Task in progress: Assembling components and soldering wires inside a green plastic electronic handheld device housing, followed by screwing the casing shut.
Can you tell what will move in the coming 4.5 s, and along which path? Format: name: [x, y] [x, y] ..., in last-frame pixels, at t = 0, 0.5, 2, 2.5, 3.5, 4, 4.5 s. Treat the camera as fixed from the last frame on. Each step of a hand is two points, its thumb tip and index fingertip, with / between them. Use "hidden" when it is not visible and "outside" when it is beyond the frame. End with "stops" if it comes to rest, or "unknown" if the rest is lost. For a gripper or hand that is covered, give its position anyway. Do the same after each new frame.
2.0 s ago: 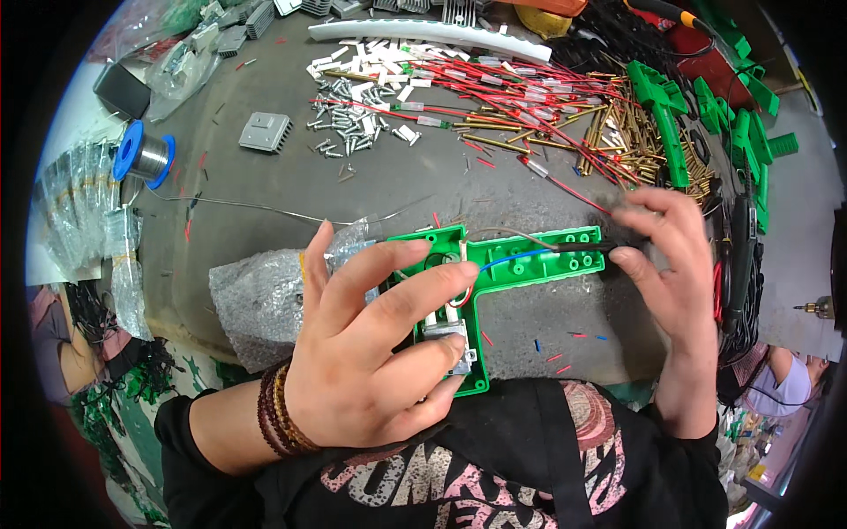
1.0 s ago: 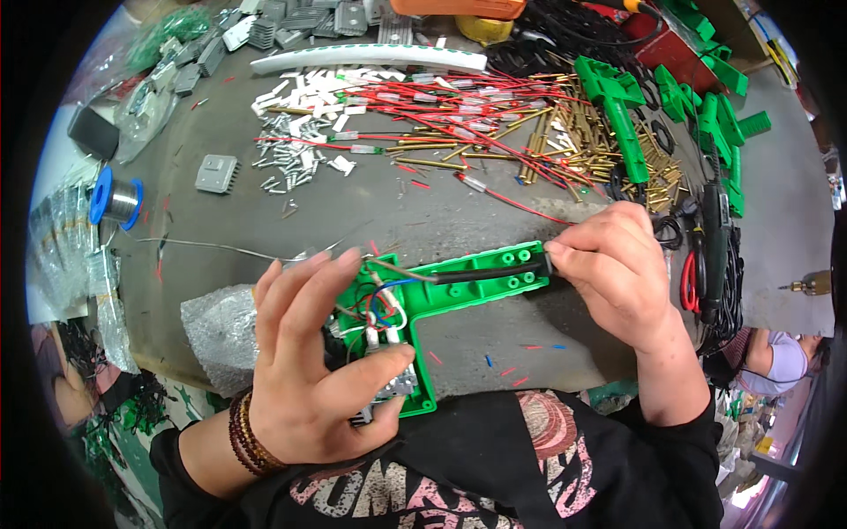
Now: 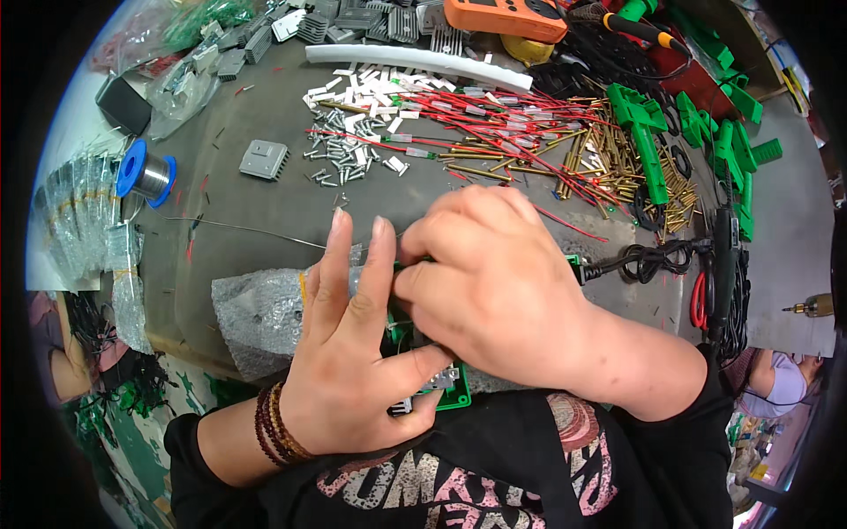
green device housing with bubble-wrapped plate: [401, 331] [393, 334] [422, 320] [424, 321] [425, 318] [431, 316] [438, 319]
green plastic housing cover: [643, 128] [643, 128] [643, 128] [643, 128] [653, 123] [745, 262] [657, 327]
right hand: [438, 310]/[425, 286] [407, 300]/[415, 289] [475, 317]/[476, 303] [464, 299]/[455, 283] [647, 163]/[658, 139] [676, 240]/[681, 219] [560, 305]/[592, 251]

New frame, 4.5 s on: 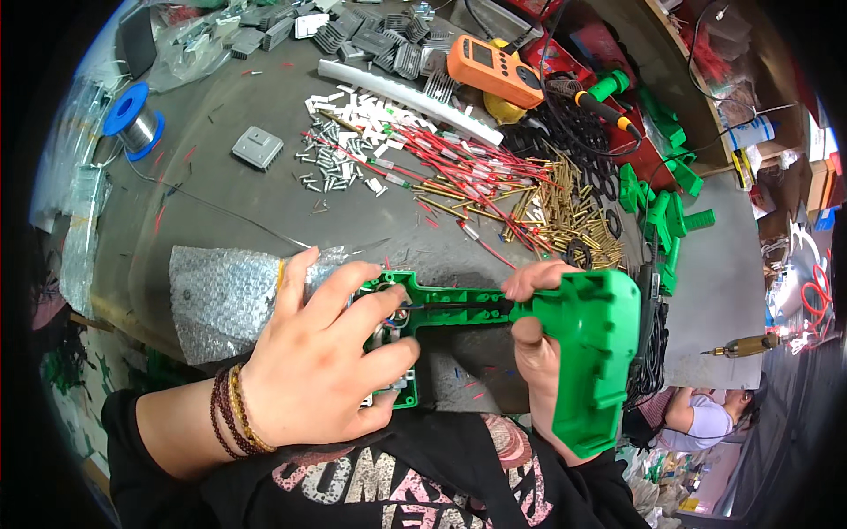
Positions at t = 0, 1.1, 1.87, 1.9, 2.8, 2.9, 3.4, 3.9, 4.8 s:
green device housing with bubble-wrapped plate: [394, 328] [369, 300] [371, 320] [367, 320] [358, 324] [356, 326] [345, 329] stops
green plastic housing cover: [586, 337] [436, 330] [426, 334] [422, 335] [419, 331] [416, 333] [392, 335] [390, 315] [389, 327]
left hand: [375, 393]/[399, 351] [385, 394]/[386, 364] [392, 381]/[404, 344] [392, 378]/[405, 341] [389, 397]/[377, 351] [390, 397]/[373, 351] [352, 407]/[348, 349] [359, 391]/[380, 349] [353, 395]/[368, 347]
right hand: [505, 323]/[533, 284] [466, 325]/[479, 278] [455, 328]/[470, 277] [451, 330]/[466, 278] [452, 326]/[468, 280] [450, 328]/[466, 282] [448, 325]/[458, 284] [398, 403]/[371, 393] [430, 421]/[426, 351]

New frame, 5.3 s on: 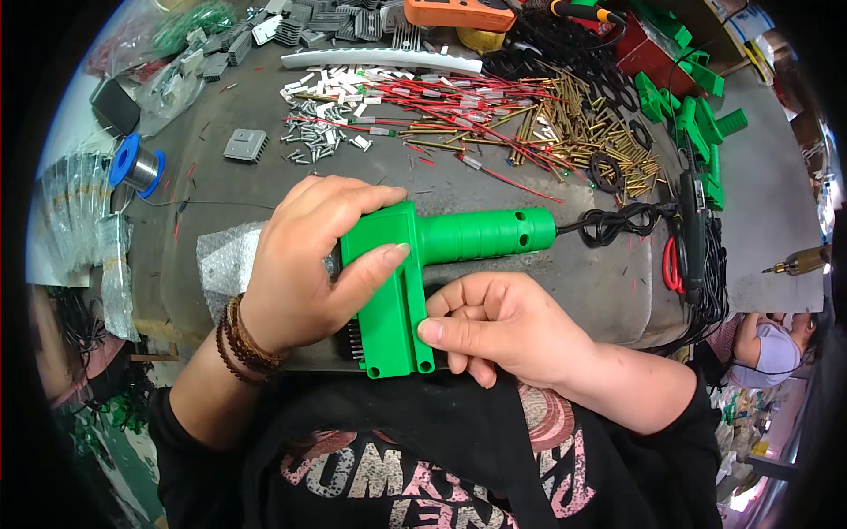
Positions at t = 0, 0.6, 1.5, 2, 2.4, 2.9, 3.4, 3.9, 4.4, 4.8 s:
green device housing with bubble-wrapped plate: [339, 271] [324, 270] [325, 335] [373, 353] [356, 282] [356, 282] [359, 302] [351, 284] stops
green plastic housing cover: [394, 271] [375, 272] [372, 288] [410, 294] [404, 289] [404, 289] [404, 299] [392, 292] stops
long brass screw: hidden hidden hidden hidden [467, 156] [518, 321] [440, 293] [437, 286] stops
long brass screw: hidden hidden hidden hidden [444, 146] [454, 175] [440, 206] [425, 237] stops
left hand: [387, 254]/[396, 199] [392, 253]/[388, 195] [409, 250]/[405, 210] [392, 278]/[397, 227] [425, 144]/[426, 135] [430, 194]/[456, 143] [445, 222]/[480, 188] [380, 168]/[363, 159] [284, 139]/[279, 136] [410, 415]/[404, 404]
right hand: [420, 323]/[425, 332] [433, 314]/[463, 322] [465, 184]/[475, 237] [453, 226]/[483, 243] [491, 150]/[489, 140] [530, 319]/[535, 318] [484, 313]/[474, 297] [463, 320]/[431, 295] [404, 192]/[406, 183] [487, 404]/[458, 395]

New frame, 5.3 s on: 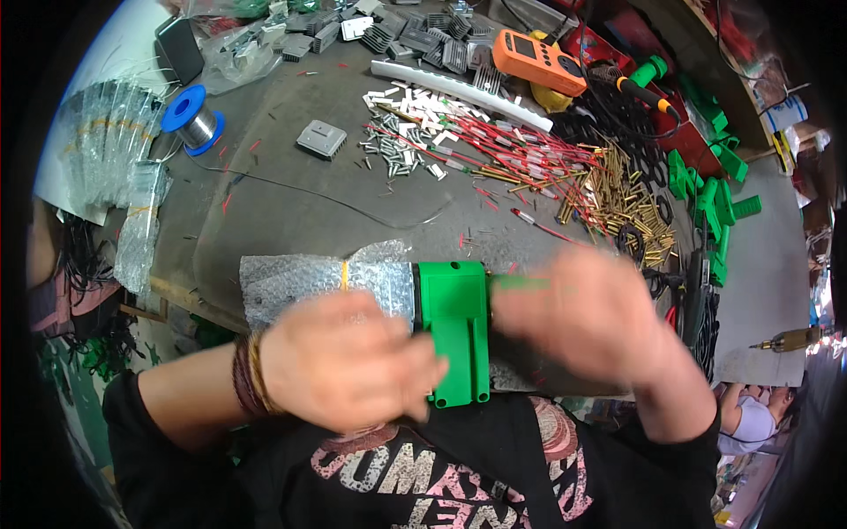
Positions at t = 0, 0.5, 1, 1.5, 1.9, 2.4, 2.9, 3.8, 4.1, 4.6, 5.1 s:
green device housing with bubble-wrapped plate: [418, 299] [418, 299] [418, 299] [418, 299] [418, 299] [419, 342] [411, 363] [425, 381] [428, 384] [432, 388] [464, 351]
green plastic housing cover: [455, 315] [455, 315] [455, 315] [455, 315] [455, 315] [458, 339] [447, 365] [456, 377] [459, 380] [463, 384] [490, 348]
black electric screwdriver: [692, 302] [692, 302] [692, 302] [692, 302] [692, 302] [692, 308] [735, 329] [705, 302] [706, 273] [691, 257] [683, 403]
small silver screw: hidden hidden [394, 222] [465, 249] [542, 262] [553, 281] [541, 280] [548, 281] hidden hidden hidden
left hand: [406, 382]/[416, 364] [386, 173]/[379, 155] [385, 233]/[380, 219] [454, 260]/[457, 239] [528, 266]/[533, 246] [536, 279]/[552, 267] [501, 316]/[536, 267] [507, 316]/[529, 276] [507, 314]/[527, 275] [514, 314]/[535, 270] [519, 280]/[532, 250]
right hand: [520, 334]/[508, 312] [462, 189]/[458, 180] [469, 262]/[452, 249] [442, 183]/[450, 172] [555, 319]/[563, 302] [699, 287]/[717, 279] [764, 322]/[763, 276] [701, 424]/[729, 258] [761, 338]/[751, 194] [753, 332]/[722, 197] [687, 518]/[746, 449]

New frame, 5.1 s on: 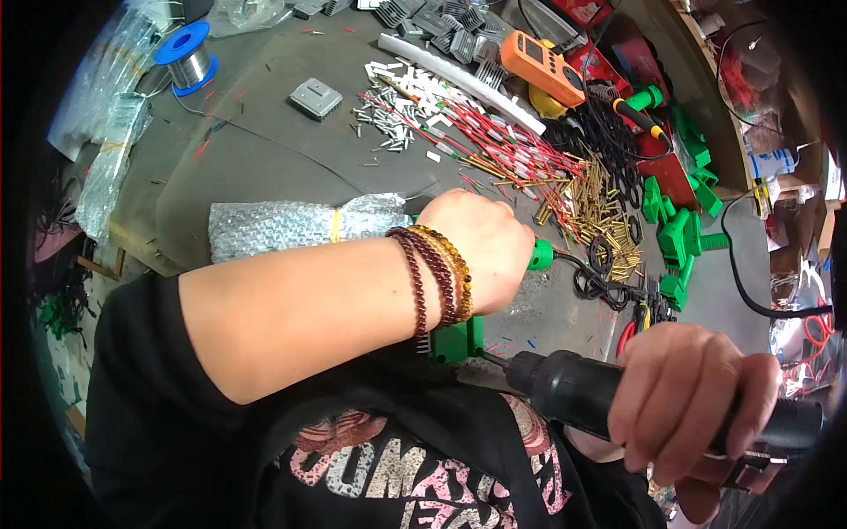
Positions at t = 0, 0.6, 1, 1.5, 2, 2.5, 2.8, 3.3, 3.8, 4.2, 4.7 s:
green device housing with bubble-wrapped plate: [429, 339] [442, 338] [441, 338] [427, 348] [424, 325] [422, 316] [423, 297] [417, 302] [401, 303] [392, 299] [400, 296]
green plastic housing cover: [457, 337] [468, 334] [469, 331] [461, 316] [456, 314] [460, 317] [458, 312] [452, 313] [440, 313] [432, 314] [441, 311]
black electric screwdriver: [655, 403] [673, 420] [622, 421] [715, 320] [668, 208] [678, 215] [689, 211] [638, 325] [602, 332] stops
left hand: [489, 272]/[504, 244] [498, 263]/[505, 246] [502, 262]/[502, 246] [457, 295]/[447, 252] [458, 301]/[449, 257] [432, 304]/[443, 248] [408, 312]/[438, 248] [402, 319]/[439, 255] [405, 311]/[441, 255] [398, 317]/[430, 260] [395, 311]/[453, 251]
right hand: [667, 510]/[730, 439] [702, 527]/[767, 479] [630, 518]/[612, 489] [790, 438]/[797, 340] [709, 395]/[669, 171] [741, 348]/[690, 183] [754, 330]/[747, 163] [694, 339]/[688, 295] [655, 351]/[649, 316] [650, 354]/[647, 318] [648, 361]/[641, 332]

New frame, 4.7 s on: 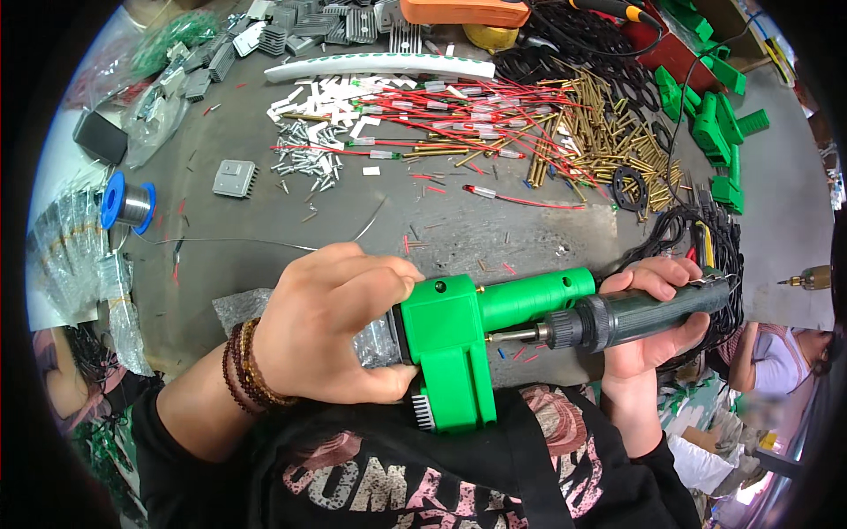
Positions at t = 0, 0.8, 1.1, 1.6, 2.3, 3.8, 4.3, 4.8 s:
green device housing with bubble-wrapped plate: [401, 332] [400, 326] [393, 312] [396, 306] [433, 348] [420, 362] [418, 363] [404, 336]
green plastic housing cover: [446, 337] [444, 337] [448, 330] [449, 335] [464, 332] [457, 341] [457, 343] [448, 347]
black electric screwdriver: [642, 312] [638, 310] [636, 313] [633, 310] [640, 301] [626, 317] [639, 326] [654, 284]
left hand: [394, 355]/[416, 289] [393, 365]/[418, 277] [414, 346]/[421, 270] [415, 338]/[412, 278] [404, 349]/[425, 280] [407, 356]/[437, 290] [410, 354]/[447, 289] [428, 370]/[430, 290]
right hand: [710, 329]/[698, 288] [701, 335]/[702, 268] [701, 339]/[698, 289] [700, 335]/[694, 289] [701, 312]/[693, 260] [690, 340]/[687, 297] [706, 365]/[714, 303] [724, 295]/[714, 252]

